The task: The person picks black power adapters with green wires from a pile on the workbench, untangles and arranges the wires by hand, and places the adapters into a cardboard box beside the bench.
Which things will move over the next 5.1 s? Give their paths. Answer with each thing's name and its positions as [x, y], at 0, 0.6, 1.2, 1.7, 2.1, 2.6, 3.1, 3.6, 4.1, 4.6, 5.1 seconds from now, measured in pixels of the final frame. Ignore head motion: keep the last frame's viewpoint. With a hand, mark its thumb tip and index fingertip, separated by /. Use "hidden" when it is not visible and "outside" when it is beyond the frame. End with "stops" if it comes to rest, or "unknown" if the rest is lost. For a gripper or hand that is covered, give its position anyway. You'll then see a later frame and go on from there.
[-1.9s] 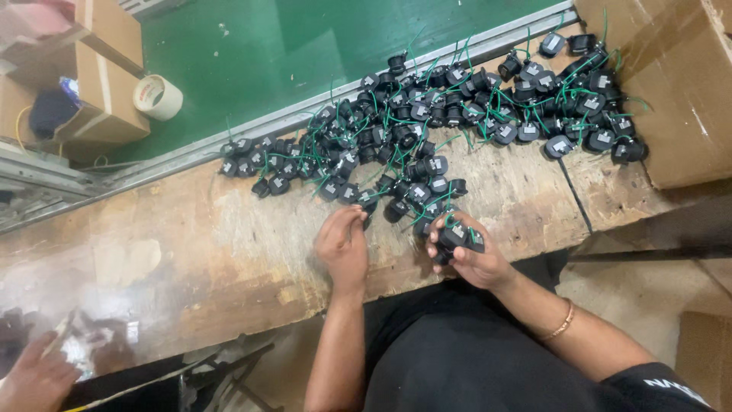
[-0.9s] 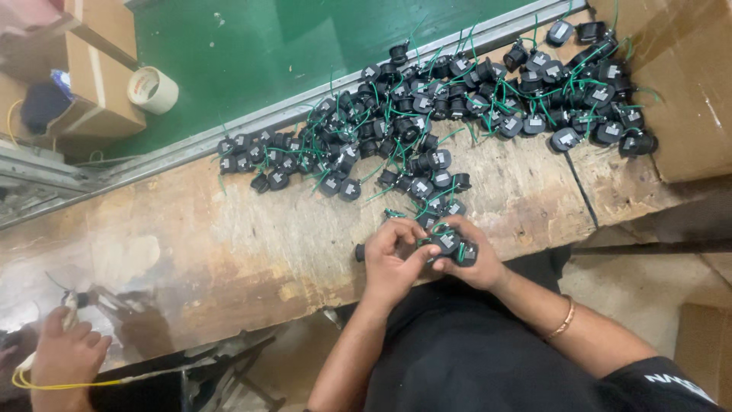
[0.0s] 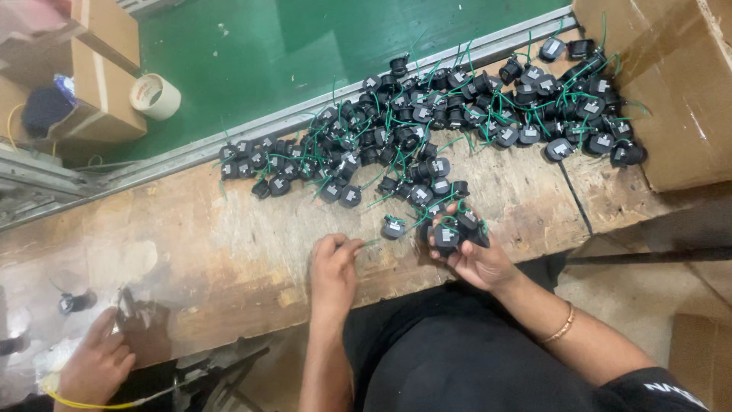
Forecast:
bunch of black adapters with green wires: [455, 231] [466, 229] [461, 237] [435, 247] [440, 245] [446, 241] [439, 244] [442, 240] [438, 239] [426, 238] [448, 237]
black adapter with green wire: [414, 247] [450, 243] [454, 254] hidden hidden hidden hidden hidden hidden hidden hidden
black adapter with green wire: [393, 228] [393, 228] [403, 221] [367, 245] [432, 230] [442, 225] [435, 234] hidden hidden hidden hidden
black adapter with green wire: [350, 196] [350, 196] [350, 196] [350, 196] [350, 196] [350, 196] [350, 196] [356, 190] [380, 216] [405, 243] hidden
left hand: [352, 254]/[358, 243] [439, 242]/[442, 234] [401, 228]/[398, 222] [364, 238]/[365, 231] [417, 231]/[424, 223] [431, 248]/[429, 237] [428, 238]/[415, 239] [364, 193]/[358, 169] [339, 230]/[351, 210] [406, 252]/[393, 224] [444, 231]/[433, 216]
right hand: [468, 245]/[449, 208] [460, 253]/[454, 210] [467, 256]/[453, 212] [436, 276]/[415, 222] [441, 269]/[418, 219] [449, 258]/[420, 217] [434, 268]/[416, 223] [460, 251]/[427, 205] [453, 260]/[424, 212] [433, 266]/[411, 211] [458, 254]/[426, 210]

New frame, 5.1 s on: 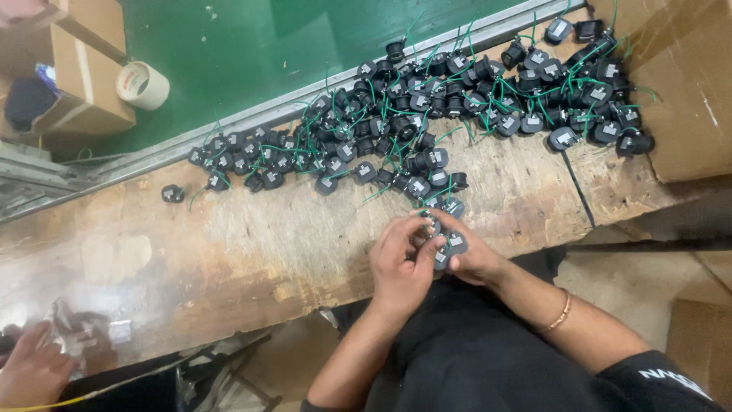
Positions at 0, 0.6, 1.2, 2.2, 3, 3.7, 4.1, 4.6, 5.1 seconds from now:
bunch of black adapters with green wires: [443, 243] [439, 240] [432, 243] [437, 260] [433, 267] [442, 246] [438, 240] [432, 246] [431, 237]
black adapter with green wire: [384, 179] [384, 179] [384, 179] [413, 242] [406, 256] hidden hidden hidden hidden
black adapter with green wire: [364, 172] [364, 172] [364, 172] [364, 172] [364, 172] [361, 171] [353, 213] [422, 212] hidden
left hand: [438, 237]/[426, 222] [428, 244]/[409, 250] [358, 216]/[350, 206] [410, 217]/[409, 206] [402, 246]/[392, 234] [379, 194]/[354, 163] [371, 206]/[354, 188] [425, 220]/[418, 192] [410, 242]/[405, 232]
right hand: [453, 261]/[420, 211] [440, 267]/[422, 212] [466, 249]/[421, 211] [477, 260]/[416, 226] [472, 275]/[410, 242] [485, 249]/[429, 208] [482, 244]/[431, 202] [457, 252]/[418, 206] [451, 255]/[422, 204]

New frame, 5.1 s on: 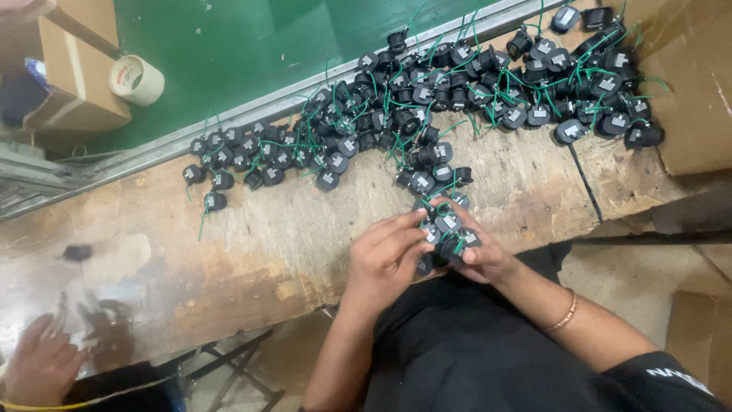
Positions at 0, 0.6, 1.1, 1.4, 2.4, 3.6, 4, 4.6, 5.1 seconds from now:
bunch of black adapters with green wires: [446, 237] [459, 231] [483, 236] [685, 149] hidden hidden hidden hidden hidden
left hand: [425, 243]/[420, 233] [454, 239]/[441, 214] [375, 213]/[367, 203] [374, 210]/[367, 198] [399, 205]/[410, 189] [428, 240]/[432, 236] [410, 247]/[409, 235] [416, 240]/[399, 235] [419, 233]/[410, 233]
right hand: [467, 256]/[434, 201] [497, 242]/[448, 198] [546, 241]/[456, 215] outside/[682, 138] [629, 159]/[651, 154] [414, 258]/[407, 225] [414, 250]/[410, 225] [417, 257]/[413, 234] [425, 249]/[419, 223]

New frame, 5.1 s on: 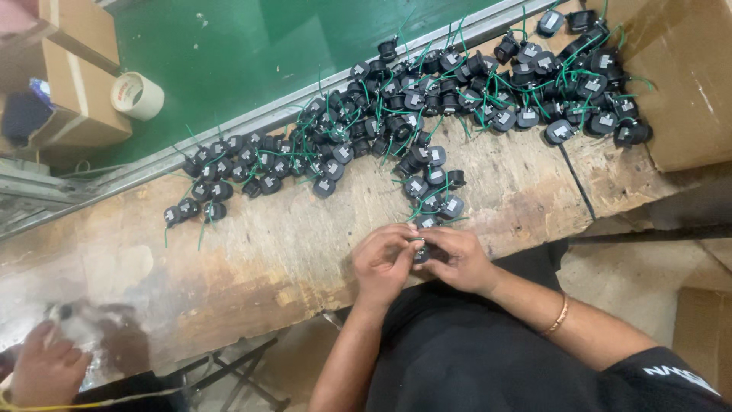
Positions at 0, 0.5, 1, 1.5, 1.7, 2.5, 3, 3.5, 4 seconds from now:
small bunch of black adapters with green wires: [420, 251] [435, 249] [431, 255] [430, 266] [434, 268] [434, 266] [431, 276] [446, 273] [459, 260]
black adapter with green wire: [426, 222] [426, 222] [426, 222] [426, 222] [426, 222] [426, 222] [426, 222] [406, 212] [349, 228]
left hand: [420, 243]/[410, 243] [407, 190]/[406, 177] [417, 242]/[416, 233] [421, 240]/[408, 237] [409, 220]/[416, 192] [429, 256]/[433, 248] [417, 251]/[404, 246] [405, 218]/[406, 196] [361, 224]/[357, 211]
right hand: [427, 260]/[420, 232] [422, 256]/[420, 234] [419, 269]/[415, 231] [419, 274]/[418, 257] [419, 278]/[415, 260] [420, 277]/[421, 255] [419, 293]/[420, 264] [428, 299]/[431, 271] [440, 285]/[444, 258]

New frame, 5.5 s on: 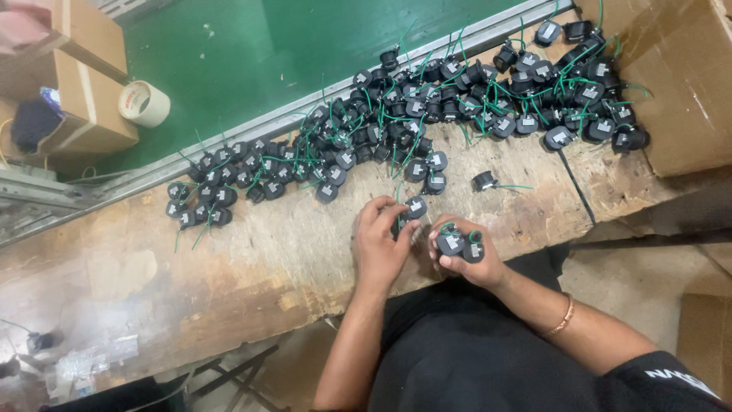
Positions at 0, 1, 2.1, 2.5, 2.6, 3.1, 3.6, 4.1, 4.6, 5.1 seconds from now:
small bunch of black adapters with green wires: [460, 244] [446, 237] [458, 221] [446, 233] [447, 230] [445, 240] [446, 243] [441, 240] [708, 112] hidden
black adapter with green wire: [399, 225] [428, 252] hidden hidden hidden hidden hidden hidden hidden hidden
black adapter with green wire: [415, 207] [415, 207] [383, 231] [431, 249] [436, 243] hidden hidden hidden hidden hidden
left hand: [417, 225]/[403, 206] [422, 238]/[422, 229] [376, 223]/[377, 211] [416, 228]/[411, 223] [417, 231]/[415, 225] [426, 261]/[409, 250] [430, 259]/[418, 250] [412, 248]/[406, 237] [393, 237]/[384, 222] [397, 233]/[391, 223]
right hand: [441, 261]/[434, 242] [440, 256]/[429, 228] [470, 226]/[451, 205] [449, 250]/[437, 216] [447, 247]/[438, 211] [439, 262]/[439, 224] [442, 269]/[440, 230] [434, 264]/[437, 227] [636, 135]/[684, 105] [650, 112]/[676, 94]

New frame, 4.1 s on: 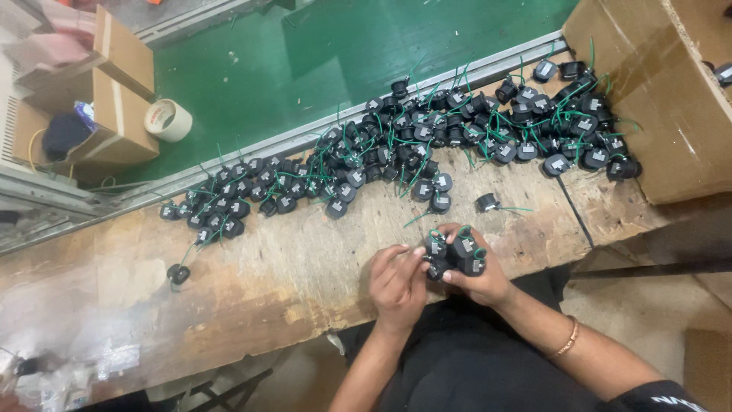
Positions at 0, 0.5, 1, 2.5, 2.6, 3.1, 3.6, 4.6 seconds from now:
small bunch of black adapters with green wires: [454, 254] [706, 137] hidden hidden hidden hidden hidden hidden
heap of black adapters with green wires: [536, 120] [536, 120] [536, 120] [467, 156] [444, 168] [434, 189] stops
left hand: [426, 261]/[421, 249] [406, 251]/[398, 236] [410, 248]/[404, 237] [410, 239]/[405, 227] [412, 239]/[405, 226] [418, 240]/[407, 219] [419, 232]/[411, 218] [421, 232]/[414, 222]
right hand: [446, 278]/[450, 242] [640, 158]/[683, 131] [652, 138]/[675, 123] [429, 147]/[433, 113] [421, 162]/[423, 128] [447, 171]/[447, 143] [462, 131]/[465, 120] [515, 174]/[539, 147]

